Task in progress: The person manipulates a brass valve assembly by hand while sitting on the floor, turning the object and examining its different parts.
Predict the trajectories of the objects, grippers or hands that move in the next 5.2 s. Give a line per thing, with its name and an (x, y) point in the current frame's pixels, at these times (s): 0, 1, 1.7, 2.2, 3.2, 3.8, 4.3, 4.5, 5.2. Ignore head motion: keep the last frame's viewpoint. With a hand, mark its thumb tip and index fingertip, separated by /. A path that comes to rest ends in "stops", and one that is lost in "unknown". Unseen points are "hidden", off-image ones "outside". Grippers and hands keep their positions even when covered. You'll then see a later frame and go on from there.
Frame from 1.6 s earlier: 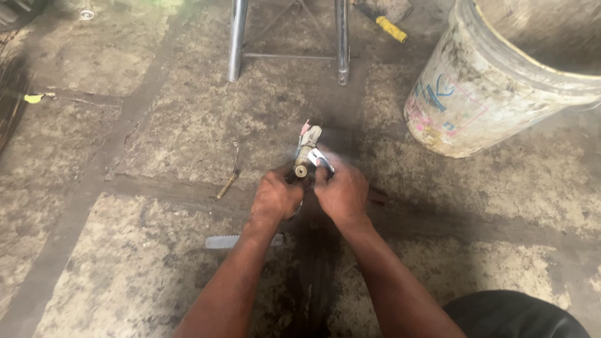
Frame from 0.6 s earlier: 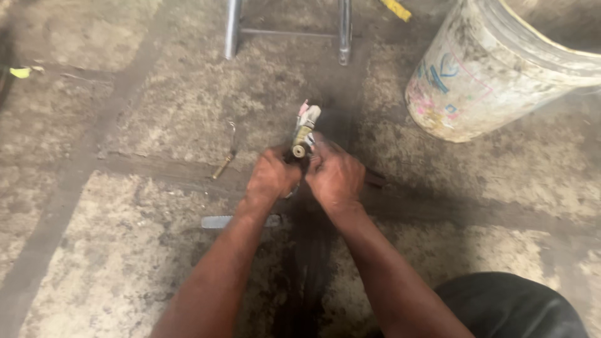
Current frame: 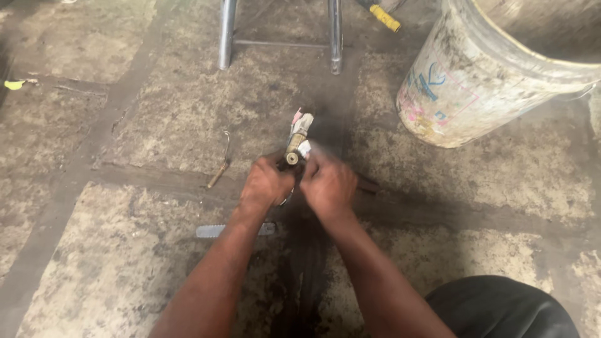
flat silver metal blade: (306, 150) (310, 151) (310, 154) (310, 156) (338, 134) (311, 161) (309, 160) (307, 159) (323, 147)
right hand: (309, 157)/(307, 143) (308, 154)/(310, 142) (304, 155)/(305, 144) (306, 159)/(305, 148) (333, 142)/(331, 137) (307, 167)/(308, 153) (305, 167)/(307, 153) (304, 167)/(305, 154) (320, 158)/(321, 139)

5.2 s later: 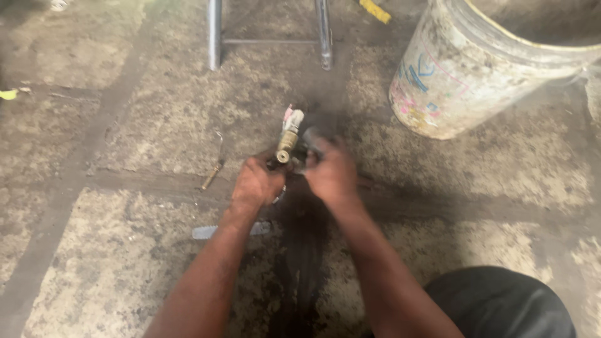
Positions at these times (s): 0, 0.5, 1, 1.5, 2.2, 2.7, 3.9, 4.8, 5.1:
flat silver metal blade: (315, 141) (342, 129) (306, 146) (304, 147) (303, 150) (302, 146) (388, 158) (375, 168) (375, 168)
dark brown sandpaper strip: (365, 182) (365, 182) (365, 182) (365, 182) (365, 182) (365, 182) (348, 165) (293, 151) (293, 153)
right hand: (312, 152)/(312, 133) (333, 132)/(335, 126) (298, 149)/(300, 140) (295, 151)/(298, 141) (293, 157)/(294, 146) (301, 147)/(305, 137) (339, 159)/(354, 157) (292, 151)/(298, 153) (291, 149)/(295, 148)

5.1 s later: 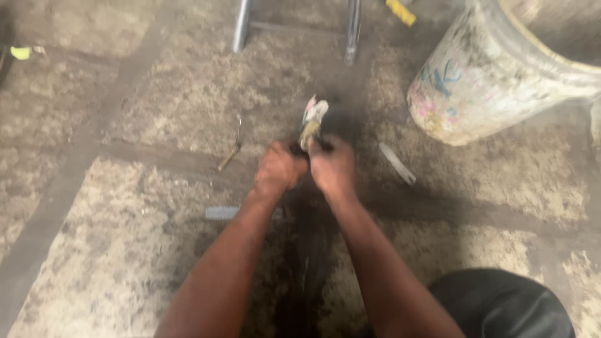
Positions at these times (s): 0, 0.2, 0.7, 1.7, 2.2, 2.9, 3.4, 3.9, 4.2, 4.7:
dark brown sandpaper strip: (323, 143) (323, 139) (347, 147) (322, 139) (322, 143) (334, 145) (326, 145) (320, 146) (318, 150) (321, 151)
left hand: (304, 160)/(288, 142) (301, 163)/(287, 146) (305, 156)/(290, 145) (304, 162)/(287, 148) (306, 162)/(287, 150) (301, 162)/(282, 151) (305, 169)/(286, 157) (309, 157)/(291, 151) (308, 165)/(288, 151) (314, 162)/(281, 150)
right hand: (311, 141)/(314, 141) (311, 142)/(314, 141) (331, 137)/(329, 139) (309, 138)/(314, 142) (310, 139)/(316, 143) (316, 141)/(318, 146) (307, 147)/(317, 152) (304, 143)/(315, 150) stops

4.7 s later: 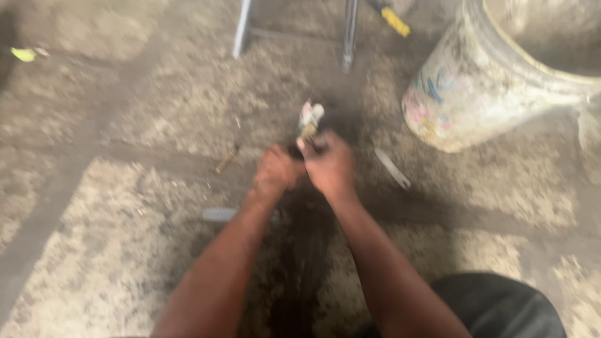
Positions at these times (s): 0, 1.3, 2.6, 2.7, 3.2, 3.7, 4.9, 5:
brass valve assembly: (307, 135) (306, 137) (301, 133) (300, 129) (300, 135) (287, 150) stops
dark brown sandpaper strip: (318, 146) (325, 142) (313, 139) (314, 138) (334, 139) (359, 136) (304, 148) (312, 139)
left hand: (310, 159)/(278, 147) (298, 159)/(285, 144) (295, 158)/(291, 144) (294, 156)/(291, 142) (290, 155)/(281, 141) (278, 168)/(281, 149) (287, 159)/(273, 143) (291, 158)/(280, 143)
right hand: (300, 141)/(312, 146) (307, 136)/(314, 136) (296, 133)/(302, 135) (294, 136)/(301, 138) (321, 135)/(327, 135) (339, 132)/(343, 139) (294, 144)/(290, 137) (295, 141)/(293, 133)

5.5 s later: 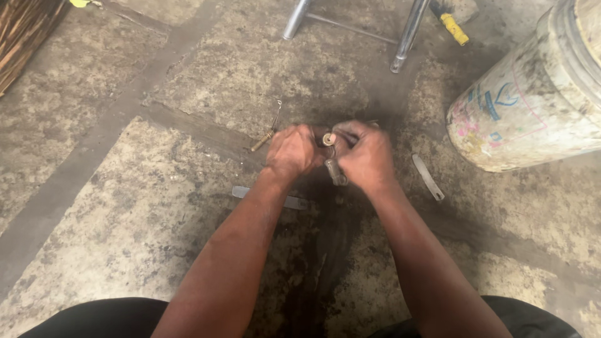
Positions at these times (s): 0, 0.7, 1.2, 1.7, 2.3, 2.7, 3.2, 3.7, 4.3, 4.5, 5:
brass valve assembly: (331, 144) (328, 143) (330, 150) (327, 156) (345, 144) (341, 131) (340, 130) (335, 131) (337, 134) (339, 131) (338, 128)
dark brown sandpaper strip: (348, 138) (346, 133) (416, 139) (393, 186) (382, 179) (373, 157) (356, 156) (345, 159) (355, 178) (356, 185) (367, 163)
left hand: (325, 156)/(316, 143) (327, 151)/(308, 143) (335, 166)/(316, 148) (334, 165)/(307, 157) (347, 159)/(331, 141) (348, 143)/(322, 131) (350, 137)/(330, 132) (342, 144)/(324, 142) (348, 137)/(327, 135) stops
right hand: (334, 142)/(333, 132) (339, 139)/(341, 132) (398, 140)/(402, 138) (390, 176)/(391, 171) (376, 174)/(382, 167) (370, 163)/(370, 146) (336, 200)/(358, 143) (329, 183)/(354, 136) (354, 179)/(354, 172) (351, 183)/(355, 174) (368, 175)/(369, 164)

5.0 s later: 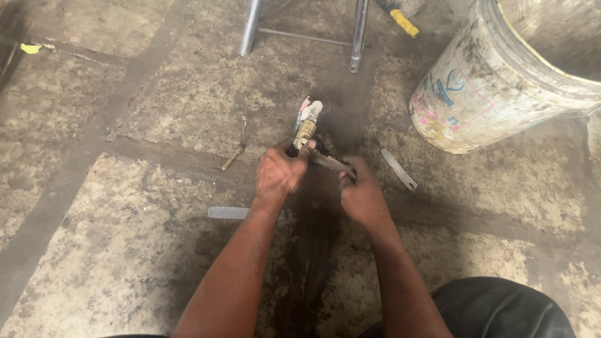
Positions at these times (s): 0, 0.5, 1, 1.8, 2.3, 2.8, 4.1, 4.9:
dark brown sandpaper strip: (338, 166) (314, 167) (308, 160) (326, 171) (314, 167) (324, 158) (313, 164) (315, 169)
left hand: (314, 144)/(296, 144) (312, 143)/(288, 140) (301, 153)/(283, 155) (306, 157)/(275, 150) (294, 152)/(274, 151) (304, 147)/(280, 139) (306, 152)/(286, 139) (307, 158)/(283, 155)
right hand: (340, 178)/(341, 167) (315, 194)/(328, 147) (290, 179)/(320, 142) (314, 202)/(335, 148) (319, 192)/(329, 152) (315, 194)/(328, 142) (302, 193)/(325, 146) (297, 183)/(305, 168)

